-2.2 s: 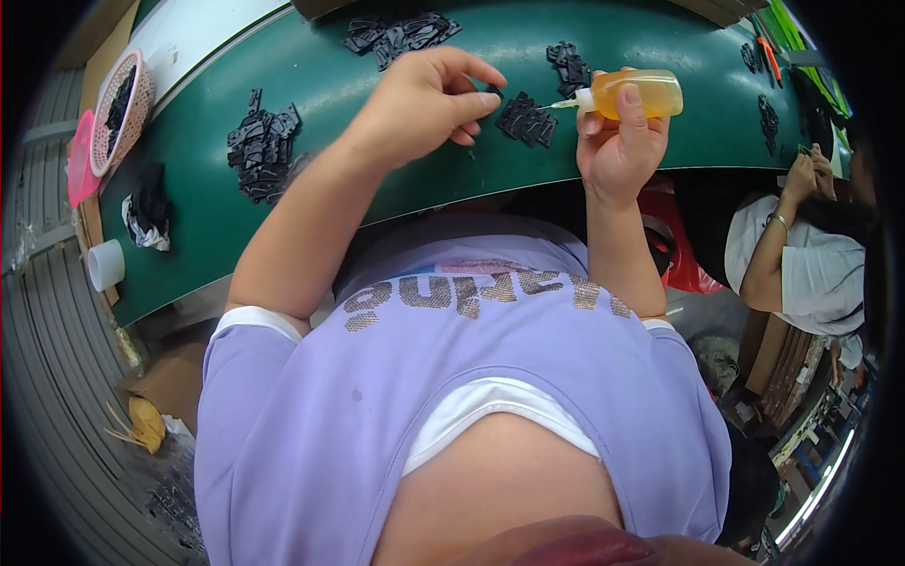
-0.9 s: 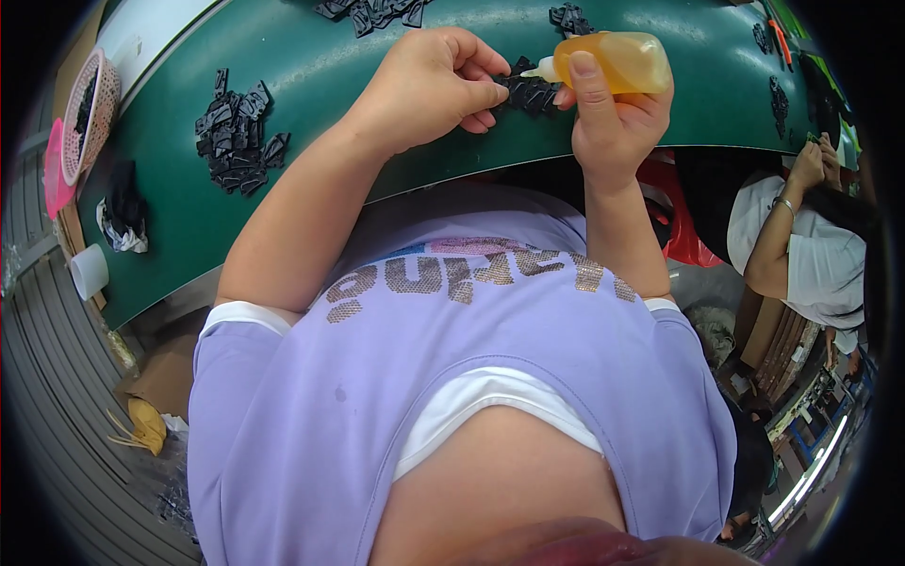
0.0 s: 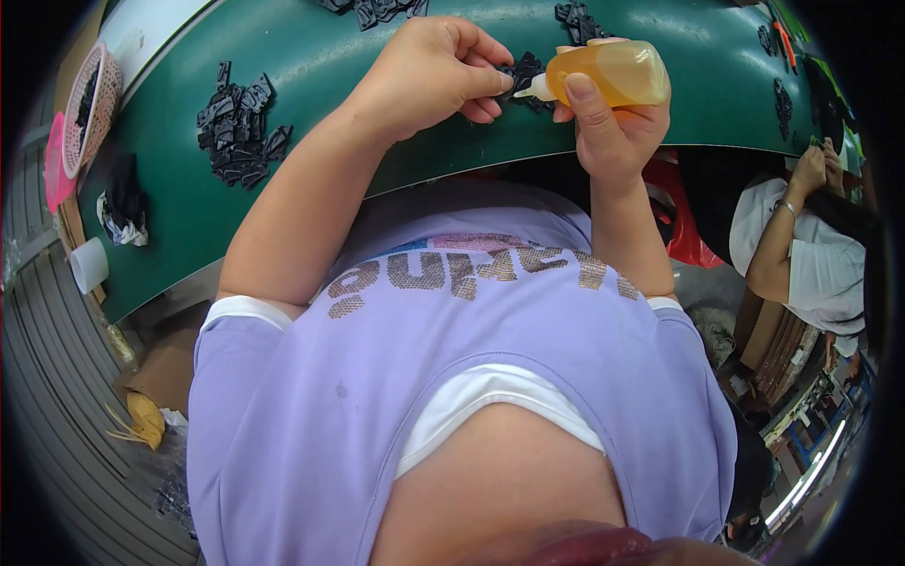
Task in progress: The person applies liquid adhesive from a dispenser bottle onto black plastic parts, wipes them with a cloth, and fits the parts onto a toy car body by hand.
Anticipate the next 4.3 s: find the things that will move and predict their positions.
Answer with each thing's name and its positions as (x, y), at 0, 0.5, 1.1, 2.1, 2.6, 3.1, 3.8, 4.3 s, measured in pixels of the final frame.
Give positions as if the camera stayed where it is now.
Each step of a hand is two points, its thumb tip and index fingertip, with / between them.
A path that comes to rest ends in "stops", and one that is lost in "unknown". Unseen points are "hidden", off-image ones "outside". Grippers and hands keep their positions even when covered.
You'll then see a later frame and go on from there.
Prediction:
amber glue bottle: (604, 75) (663, 60) (667, 55) (638, 71) (631, 76) (629, 76) (625, 84) (618, 82)
left hand: (510, 79)/(504, 64) (511, 76)/(502, 52) (255, 47)/(228, 54) (517, 89)/(516, 70) (519, 94)/(517, 75) (520, 94)/(519, 75) (517, 82)/(515, 70) (519, 82)/(516, 70)
right hand: (570, 82)/(597, 57) (695, 60)/(667, 33) (698, 61)/(658, 29) (622, 68)/(649, 53) (609, 71)/(648, 55) (605, 72)/(645, 57) (608, 83)/(640, 55) (591, 88)/(632, 58)

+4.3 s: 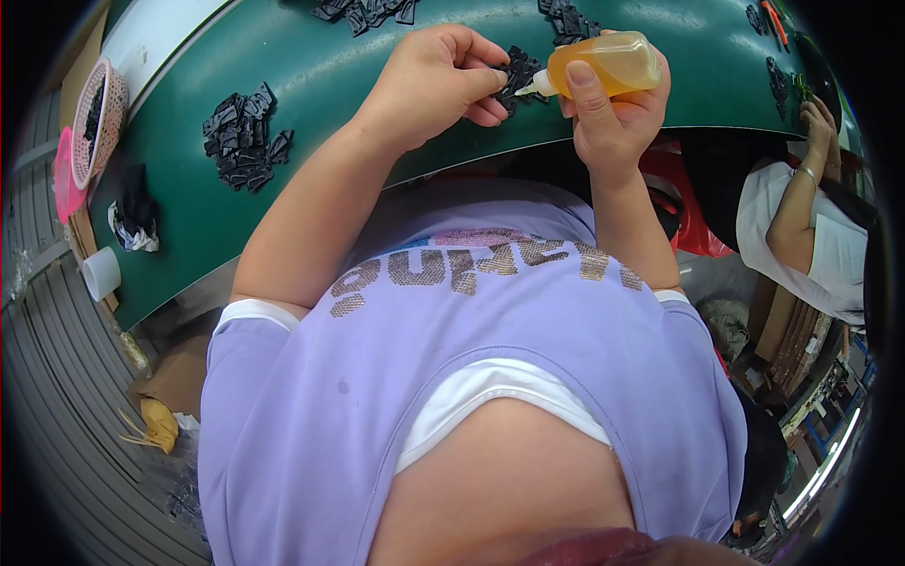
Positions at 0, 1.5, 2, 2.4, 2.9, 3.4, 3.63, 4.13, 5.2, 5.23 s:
amber glue bottle: (601, 65) (641, 40) (638, 36) (632, 42) (609, 48) (599, 45) (618, 50) (602, 56) (651, 47) (650, 47)
small black plastic part: hidden (253, 84) (385, 19) (491, 51) (499, 64) (500, 66) (500, 62) hidden hidden hidden
left hand: (507, 75)/(504, 64) (261, 71)/(247, 75) (364, 19)/(366, 4) (491, 55)/(495, 37) (501, 71)/(496, 55) stops
right hand: (575, 72)/(612, 40) (655, 39)/(637, 20) (663, 35)/(634, 20) (632, 37)/(628, 19) (586, 45)/(631, 29) (570, 44)/(620, 26) (588, 43)/(637, 33) (576, 58)/(617, 34) (656, 38)/(640, 26) (663, 44)/(641, 27)

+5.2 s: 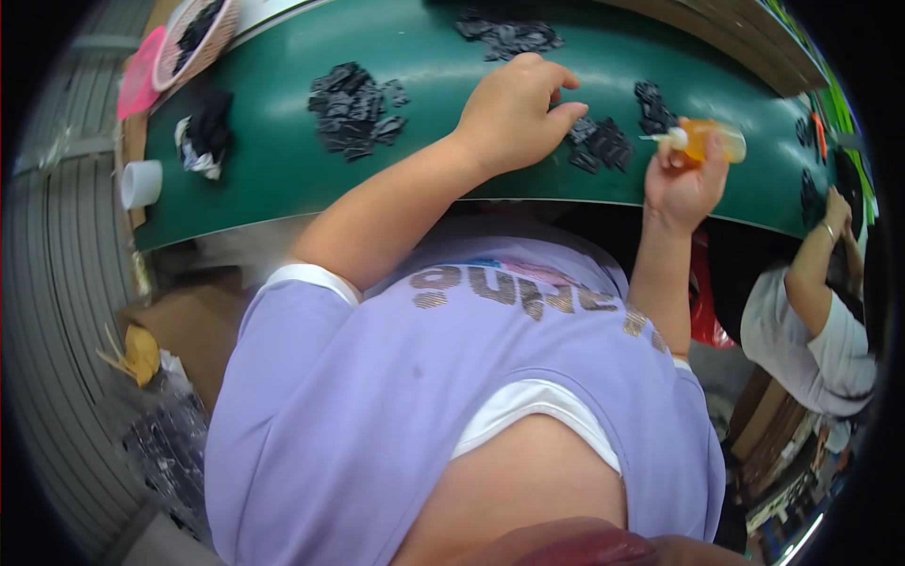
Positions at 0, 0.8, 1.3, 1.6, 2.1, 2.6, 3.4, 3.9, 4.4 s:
amber glue bottle: (708, 141) (722, 142) (726, 143) (729, 135) (727, 129) (722, 122) (723, 138) (688, 126) (670, 139)
small black plastic part: hidden (424, 42) (480, 60) (493, 71) (505, 72) (545, 87) (576, 106) (575, 115) (577, 120)
left hand: (575, 112)/(565, 84) (426, 47)/(411, 39) (466, 56)/(459, 49) (489, 73)/(477, 54) (500, 73)/(518, 59) (543, 80)/(556, 79) (572, 109)/(582, 102) (576, 119)/(577, 112) (573, 121)/(575, 116)
right hand: (719, 141)/(705, 123) (750, 154)/(727, 133) (741, 148)/(722, 126) (745, 147)/(721, 117) (752, 147)/(727, 112) (746, 143)/(721, 106) (764, 156)/(724, 110) (682, 127)/(693, 103) (649, 131)/(684, 117)

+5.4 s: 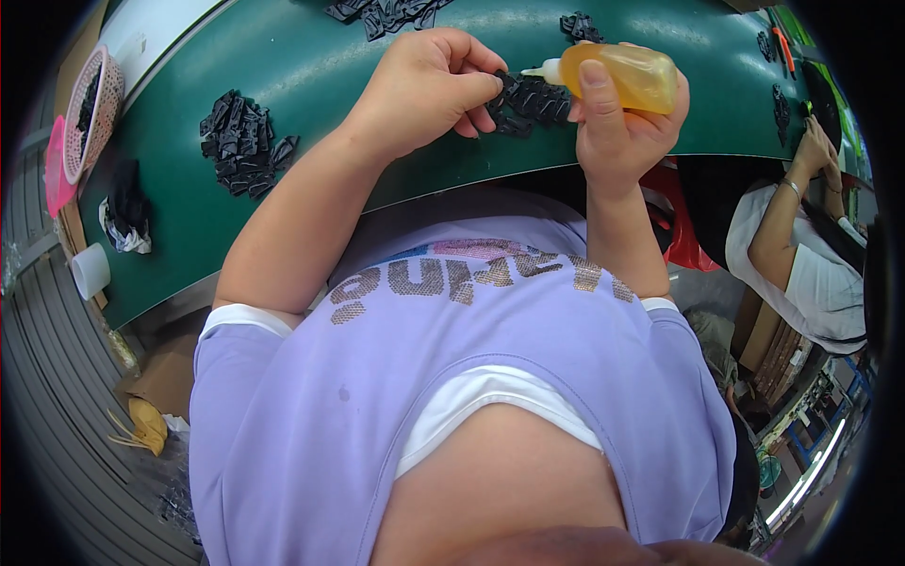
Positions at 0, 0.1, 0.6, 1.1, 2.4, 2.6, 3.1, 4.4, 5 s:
amber glue bottle: (617, 78) (640, 78) (604, 88) (601, 89) (683, 83) (696, 94) (506, 48) (176, 56) (176, 56)
left hand: (501, 82)/(501, 76) (497, 79)/(498, 73) (495, 75)/(495, 70) (494, 76)/(496, 70) (491, 61)/(481, 52) (479, 29)/(466, 23) (509, 76)/(509, 10) (196, 93)/(159, 74) (361, 124)/(240, 41)
right hand: (587, 74)/(629, 54) (626, 71)/(642, 51) (580, 89)/(611, 61) (568, 91)/(611, 59) (712, 91)/(689, 60) (721, 96)/(685, 62) (561, 13)/(460, 23) unknown

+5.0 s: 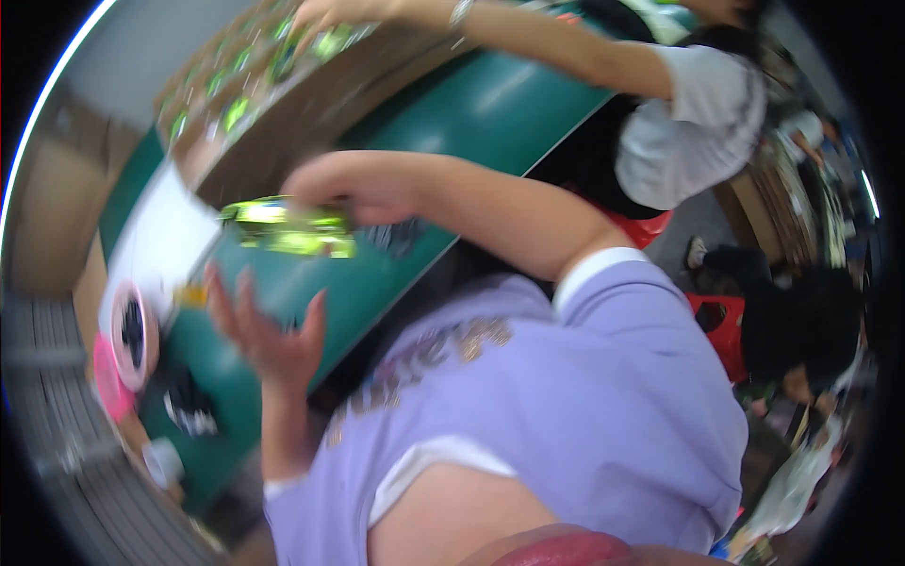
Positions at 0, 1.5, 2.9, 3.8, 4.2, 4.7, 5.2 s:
green toy car body: (290, 228) (336, 298) (326, 310) stops
small black plastic part: hidden (370, 231) (323, 297) (324, 295) (324, 295) (325, 302) (320, 305)
left hand: (310, 291)/(245, 269) (320, 311)/(312, 297) (324, 305)/(316, 295) (323, 305)/(317, 298) (327, 305)/(321, 296) (329, 316)/(311, 300) (324, 313)/(314, 295)
right hand: (297, 213)/(286, 225) (383, 226)/(366, 218) (333, 284)/(332, 283) (334, 284)/(333, 283) (334, 281)/(334, 279) (346, 289)/(338, 289) (334, 292)/(329, 281)

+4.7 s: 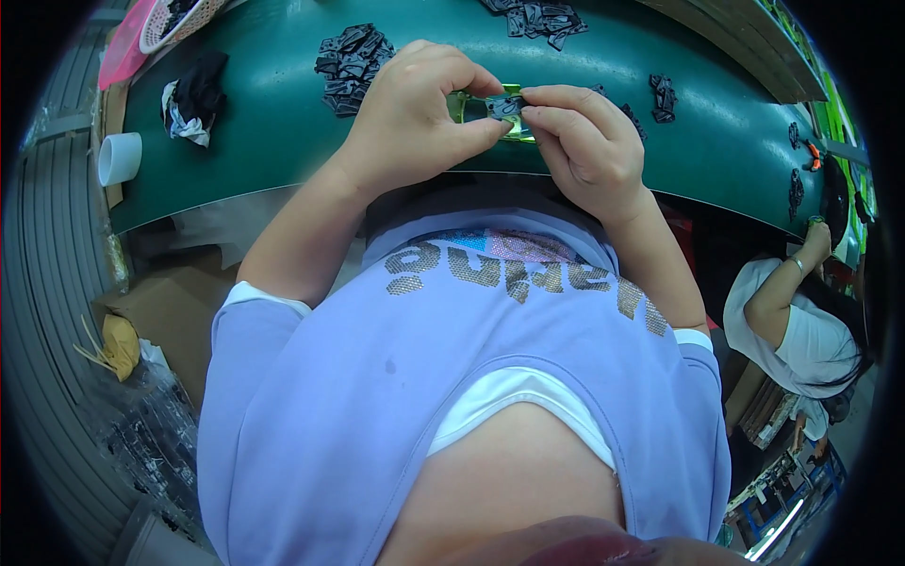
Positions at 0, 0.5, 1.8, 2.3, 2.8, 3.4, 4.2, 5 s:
small black plastic part: (503, 106) (494, 104) (486, 137) hidden hidden hidden hidden hidden
small black plastic part: hidden hidden hidden hidden hidden (601, 143) (603, 151) (497, 101)
left hand: (490, 122)/(489, 88) (487, 115)/(500, 87) (466, 139)/(487, 99) (470, 147)/(470, 140) (480, 149)/(475, 143) (476, 145)/(474, 127) (476, 105)/(485, 88) (489, 109)/(490, 92)
right hand: (539, 121)/(540, 114) (529, 111)/(531, 95) (531, 143)/(512, 137) (509, 160)/(512, 146) (502, 155)/(513, 152) (610, 157)/(617, 138) (611, 164)/(610, 145) (521, 107)/(523, 105)

